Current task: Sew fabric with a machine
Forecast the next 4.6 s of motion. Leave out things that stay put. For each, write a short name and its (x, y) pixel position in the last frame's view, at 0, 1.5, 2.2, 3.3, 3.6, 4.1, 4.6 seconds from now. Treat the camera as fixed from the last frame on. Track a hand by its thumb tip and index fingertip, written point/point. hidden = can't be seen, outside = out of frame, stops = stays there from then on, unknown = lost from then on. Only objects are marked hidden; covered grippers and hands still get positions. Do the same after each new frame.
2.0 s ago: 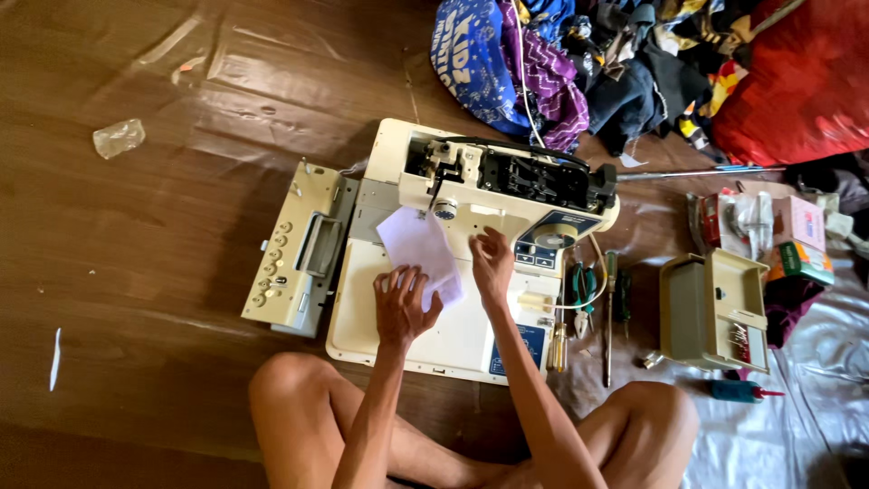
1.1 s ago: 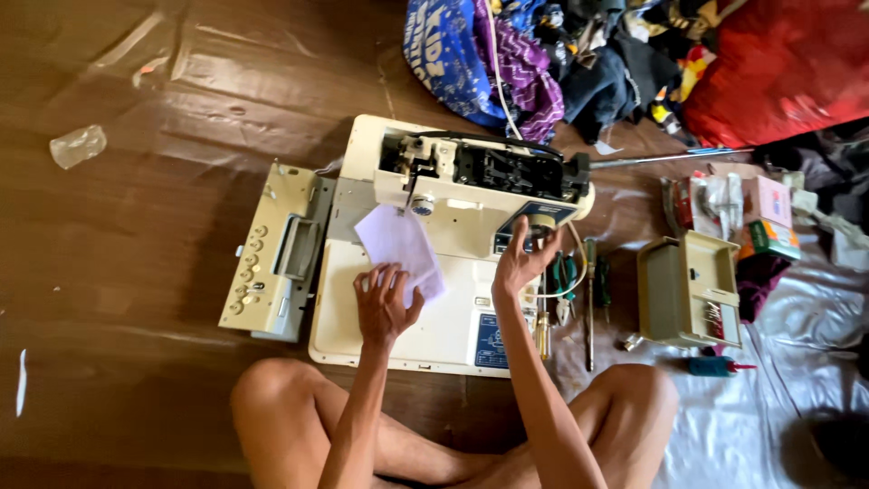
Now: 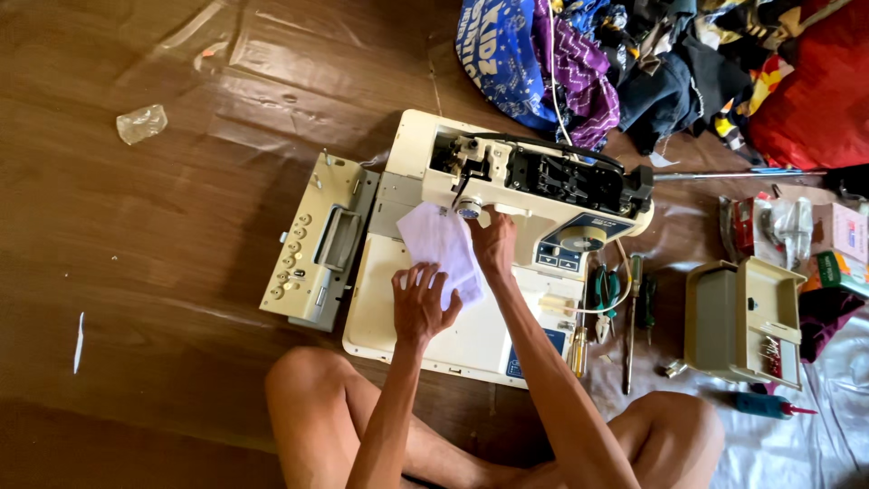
pale lilac fabric scrap: (440, 247) (442, 236) (445, 232) stops
right hand: (466, 216)/(478, 210) (476, 236)/(480, 230) (476, 216)/(485, 203) (496, 215)/(493, 216) (503, 215)/(499, 217) (513, 227)/(516, 220) (575, 228)/(597, 247)

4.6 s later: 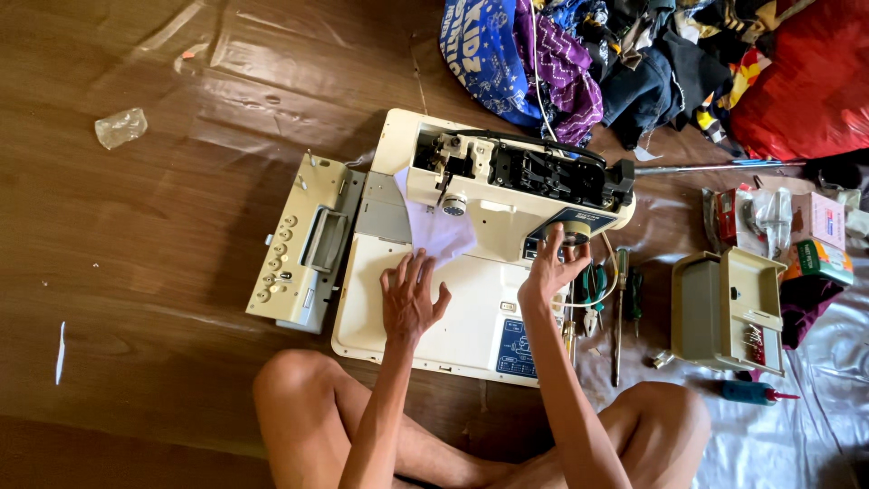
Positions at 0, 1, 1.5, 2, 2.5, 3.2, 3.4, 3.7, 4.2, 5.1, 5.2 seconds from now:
pale lilac fabric scrap: (434, 227) (435, 225) (435, 226) (437, 227) (434, 249) (433, 249) (433, 248) (432, 245) (433, 241) (436, 235) (435, 233)
right hand: (561, 222)/(583, 241) (536, 260)/(535, 252) (559, 239)/(601, 245) (553, 228)/(592, 232) (488, 219)/(484, 219) (448, 219)/(467, 206) (456, 213)/(464, 207) (457, 226)/(469, 211) (449, 265)/(450, 254) stops

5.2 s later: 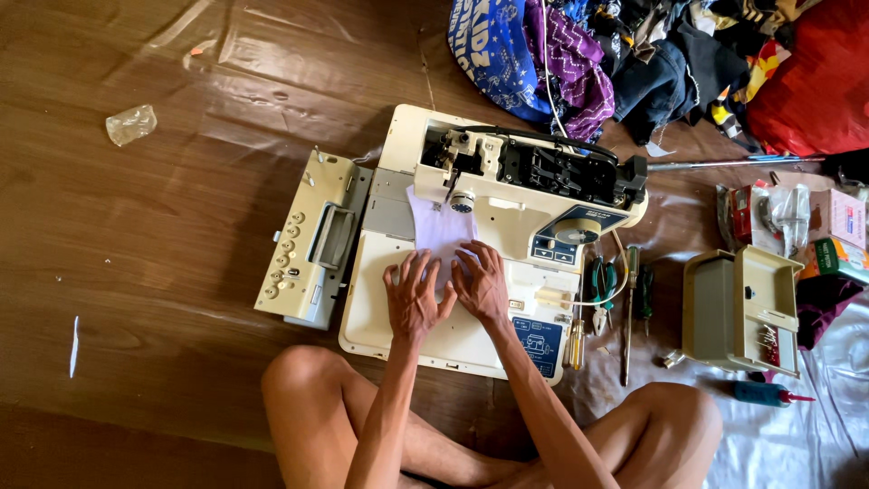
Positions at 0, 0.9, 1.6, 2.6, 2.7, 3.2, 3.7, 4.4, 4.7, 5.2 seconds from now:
right hand: (453, 263)/(455, 254) (462, 211)/(477, 204) (474, 211)/(476, 205) (583, 177)/(614, 166) (581, 177)/(611, 165) (581, 179)/(613, 172) (587, 188)/(612, 173) (582, 186)/(612, 173) (580, 180)/(610, 172) (588, 190)/(615, 175)

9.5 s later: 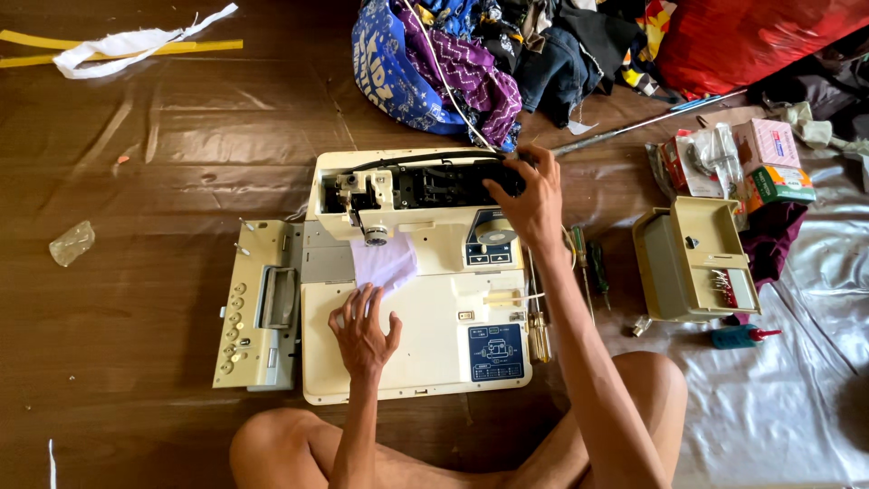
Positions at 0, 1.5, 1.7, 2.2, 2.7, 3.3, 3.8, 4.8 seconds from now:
pale lilac fabric scrap: (384, 259) (384, 261) (383, 259) (383, 261) (381, 280) (381, 279) (379, 278) (380, 266)
left hand: (392, 314)/(381, 290) (393, 314)/(382, 291) (393, 315)/(382, 290) (397, 313)/(382, 282) (399, 320)/(388, 313) (398, 318)/(387, 307) stops
right hand: (483, 185)/(506, 167) (484, 187)/(505, 168) (492, 217)/(489, 205) (424, 222)/(417, 219) (422, 231)/(428, 222) (393, 241)/(404, 232) (401, 248)/(406, 237) (396, 243)/(410, 228)

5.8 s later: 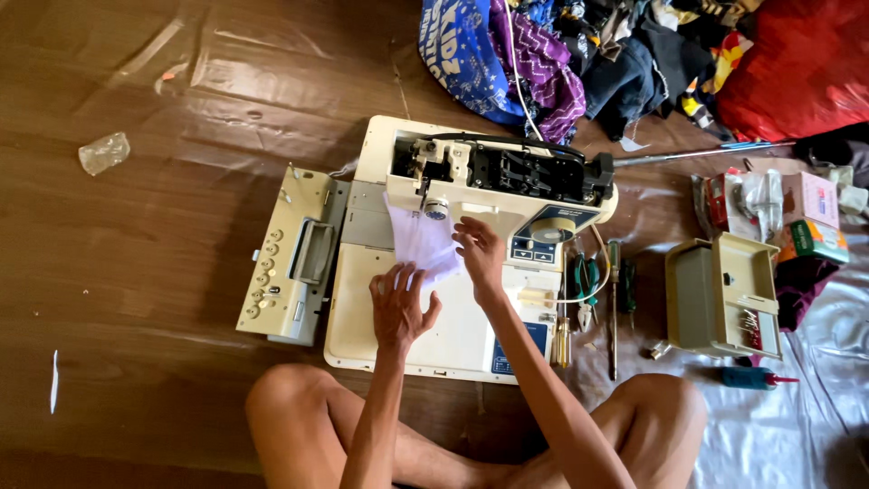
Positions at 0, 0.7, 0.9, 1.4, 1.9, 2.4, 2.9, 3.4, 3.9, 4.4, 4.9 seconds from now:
right hand: (458, 232)/(462, 216) (446, 236)/(466, 219) (492, 268)/(512, 248) (520, 273)/(532, 252) (549, 175)/(598, 148) stops

